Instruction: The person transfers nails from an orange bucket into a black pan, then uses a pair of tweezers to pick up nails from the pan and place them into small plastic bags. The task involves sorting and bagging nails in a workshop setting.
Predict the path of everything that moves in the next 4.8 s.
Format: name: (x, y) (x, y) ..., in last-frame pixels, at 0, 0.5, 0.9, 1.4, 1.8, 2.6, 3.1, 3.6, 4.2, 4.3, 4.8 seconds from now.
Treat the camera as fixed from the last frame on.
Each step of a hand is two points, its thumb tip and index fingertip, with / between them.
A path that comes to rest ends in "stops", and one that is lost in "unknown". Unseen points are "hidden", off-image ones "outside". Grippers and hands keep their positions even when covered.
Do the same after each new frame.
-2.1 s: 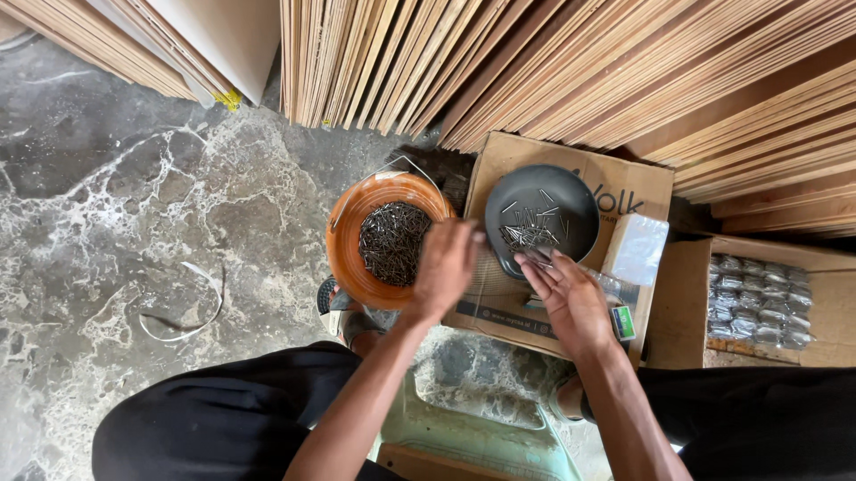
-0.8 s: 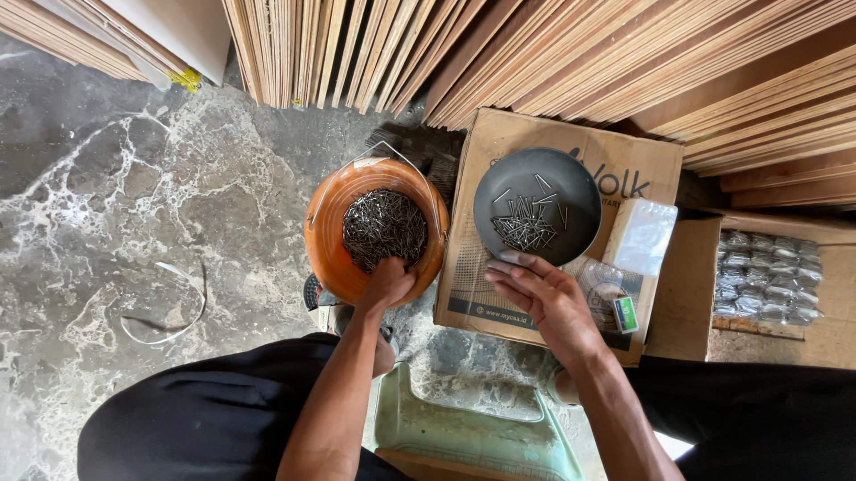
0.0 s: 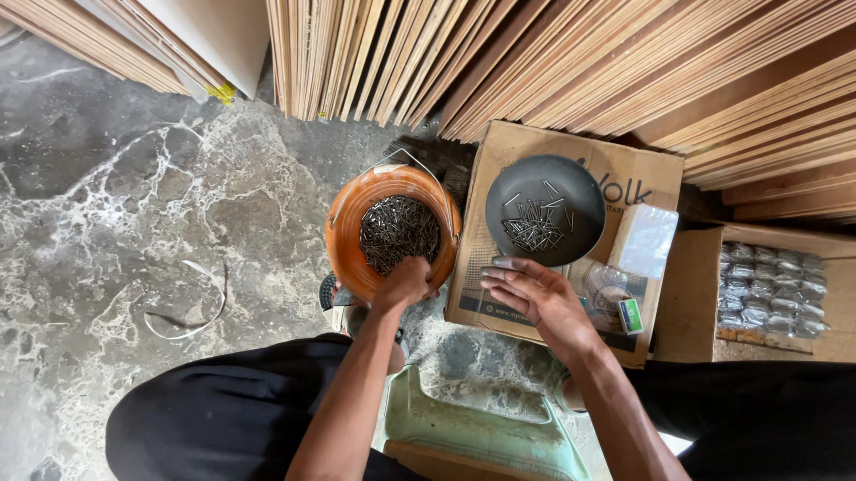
left hand: (440, 289)/(424, 295) (438, 273)/(441, 276) (509, 281)/(526, 275) (416, 276)/(413, 255) (415, 279)/(416, 265) (414, 265)/(412, 261) (477, 263)/(478, 271) (442, 257)/(445, 252) (412, 281)/(412, 252) (410, 279)/(414, 249) (405, 279)/(408, 264)
right hand: (507, 276)/(494, 263) (496, 287)/(485, 275) (528, 270)/(517, 265) (521, 263)/(514, 245) (489, 280)/(480, 266) (479, 301)/(469, 285) (472, 318)/(476, 286) (512, 279)/(525, 258) (486, 307)/(481, 294) (484, 304)/(482, 292) (482, 300)/(473, 289)

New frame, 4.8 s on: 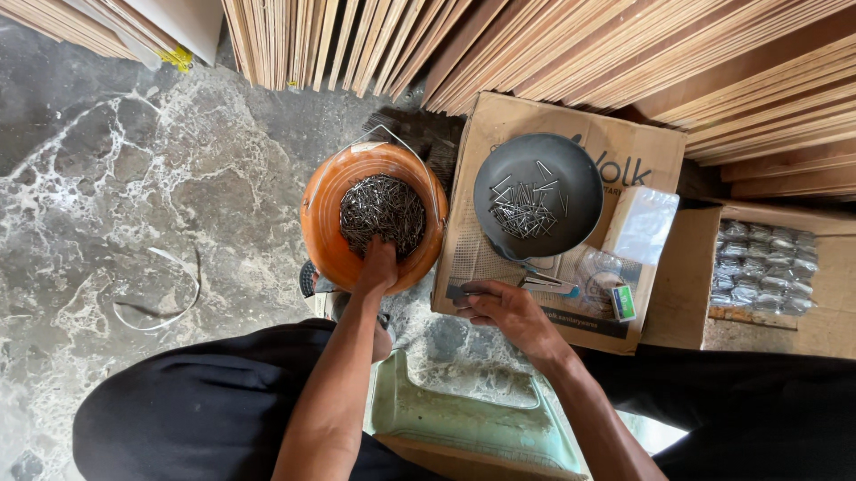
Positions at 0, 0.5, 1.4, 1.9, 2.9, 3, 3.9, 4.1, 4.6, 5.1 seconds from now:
left hand: (390, 264)/(393, 247) (389, 266)/(394, 262) (431, 236)/(441, 224) (522, 300)/(527, 293) (397, 270)/(394, 242) (398, 267)/(399, 242) (407, 270)/(399, 260) (399, 273)/(395, 267) (398, 262)/(400, 248) (390, 248)/(392, 231)
right hand: (470, 300)/(460, 285) (470, 300)/(461, 287) (481, 291)/(468, 285) (558, 272)/(538, 260) (505, 274)/(496, 251) (495, 274)/(485, 256) (472, 287)/(460, 272) (472, 287)/(461, 274) (478, 289)/(464, 273) (479, 302)/(468, 283)

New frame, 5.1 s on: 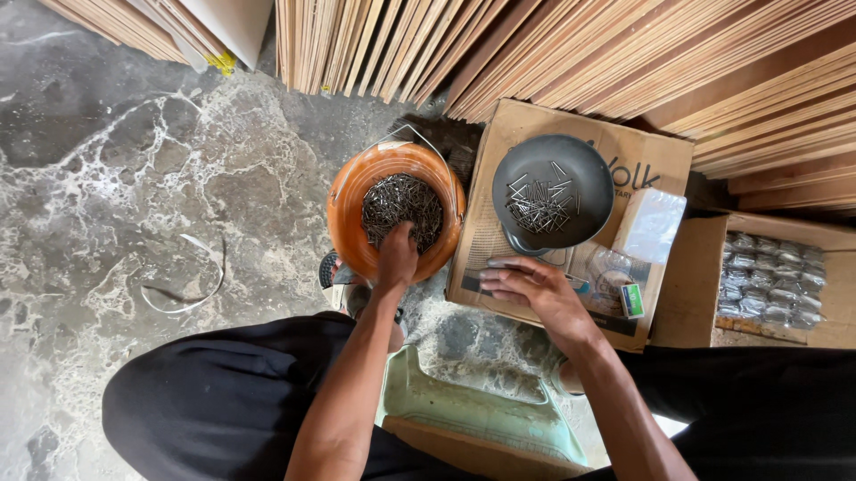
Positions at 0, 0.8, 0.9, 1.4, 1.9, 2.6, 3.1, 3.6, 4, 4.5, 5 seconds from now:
small bunch of steel nails: hidden (566, 259) (564, 248) (579, 232) hidden hidden hidden hidden hidden hidden hidden
left hand: (412, 239)/(414, 224) (544, 278)/(571, 260) (542, 257)/(569, 237) (420, 243)/(419, 229) (412, 255)/(412, 242) (422, 259)/(420, 261) (420, 263)/(419, 258) (415, 265)/(413, 244) (408, 257)/(404, 242) (402, 251)/(402, 244) (415, 244)/(415, 238)
right hand: (500, 275)/(489, 260) (569, 244)/(559, 246) (579, 242)/(568, 244) (592, 232)/(583, 224) (546, 242)/(536, 233) (500, 276)/(491, 269) (502, 285)/(495, 276) (510, 296)/(505, 283) (544, 298)/(533, 285) (552, 307)/(541, 293) (562, 305)/(551, 292)

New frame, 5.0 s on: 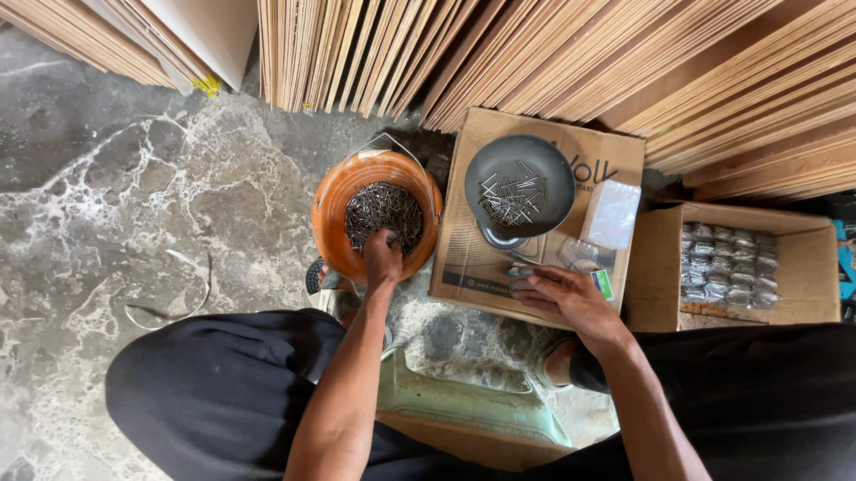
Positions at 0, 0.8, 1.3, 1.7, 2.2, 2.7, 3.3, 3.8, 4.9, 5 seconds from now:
small clear plastic bag: (578, 254) (578, 254) (578, 254) (578, 254) (578, 254) (578, 254) (578, 256) (586, 262) (562, 277) (556, 279)
left hand: (397, 245)/(397, 239) (398, 254)/(394, 254) (400, 254)/(397, 254) (403, 241)/(392, 241) (513, 186)/(503, 182) (625, 306)/(619, 303) (575, 302)/(570, 302) (537, 298)/(538, 295) (567, 288)/(560, 285) (555, 286)/(553, 287)
right hand: (529, 278)/(520, 270) (529, 266)/(518, 258) (521, 272)/(512, 265) (511, 272)/(501, 264) (554, 269)/(549, 262) (624, 227)/(627, 215) (577, 269)/(595, 258) (590, 271)/(600, 258) (584, 275)/(581, 278) (574, 279)/(574, 280)

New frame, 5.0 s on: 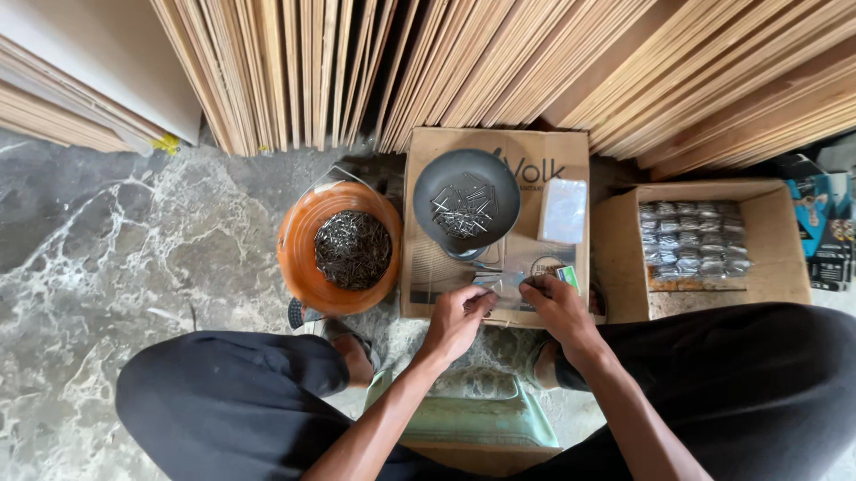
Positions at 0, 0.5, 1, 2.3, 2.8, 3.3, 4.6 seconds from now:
small clear plastic bag: (504, 287) (499, 295) (491, 289) (493, 312) (493, 307) (490, 308) (493, 286)
left hand: (497, 297)/(497, 298) (498, 300)/(490, 300) (487, 291)/(480, 293) (478, 312)/(486, 314) (471, 307)/(485, 305) (475, 305)/(487, 302) (479, 296)/(478, 293)
right hand: (518, 286)/(521, 286) (503, 304)/(507, 301) (497, 300)/(498, 277) (503, 312)/(506, 322) (504, 306)/(503, 312) (503, 316)/(498, 311) (502, 305)/(506, 297)

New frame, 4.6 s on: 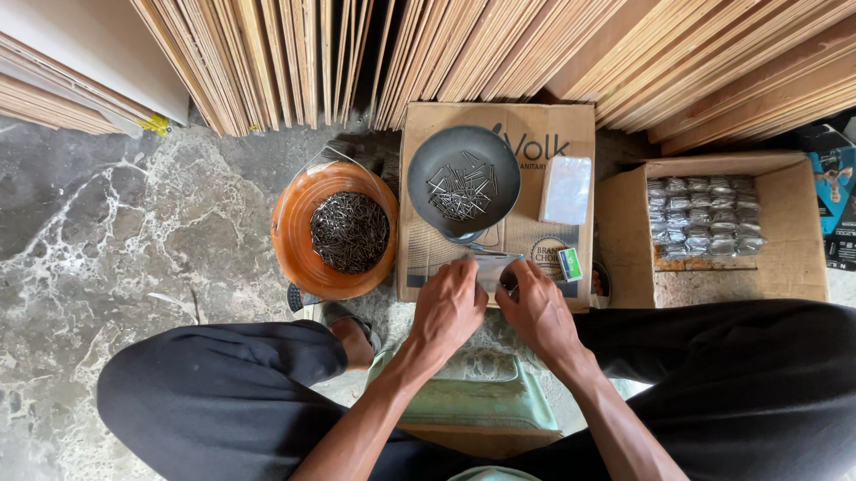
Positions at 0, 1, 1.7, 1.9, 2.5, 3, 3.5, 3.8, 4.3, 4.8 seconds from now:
small clear plastic bag: (491, 273) (486, 262) (488, 269) (489, 284) (492, 292) (493, 275) (501, 283) (503, 286) (495, 269) (481, 272)
left hand: (476, 284)/(475, 280) (474, 279)/(466, 284) (480, 288)/(476, 292) (488, 290)/(489, 289) (490, 303)/(487, 302) (483, 270)/(487, 259) (503, 262)/(510, 256) (505, 265)/(515, 271) (501, 282)/(490, 246) (475, 272)/(469, 271)
right hand: (499, 293)/(504, 285) (496, 278)/(509, 276) (494, 284)/(503, 288) (488, 296)/(498, 299) (493, 295)/(499, 303) (502, 279)/(499, 280) (521, 270)/(516, 285) (516, 263)/(503, 264) (518, 259)/(498, 257) (482, 291)/(486, 293)

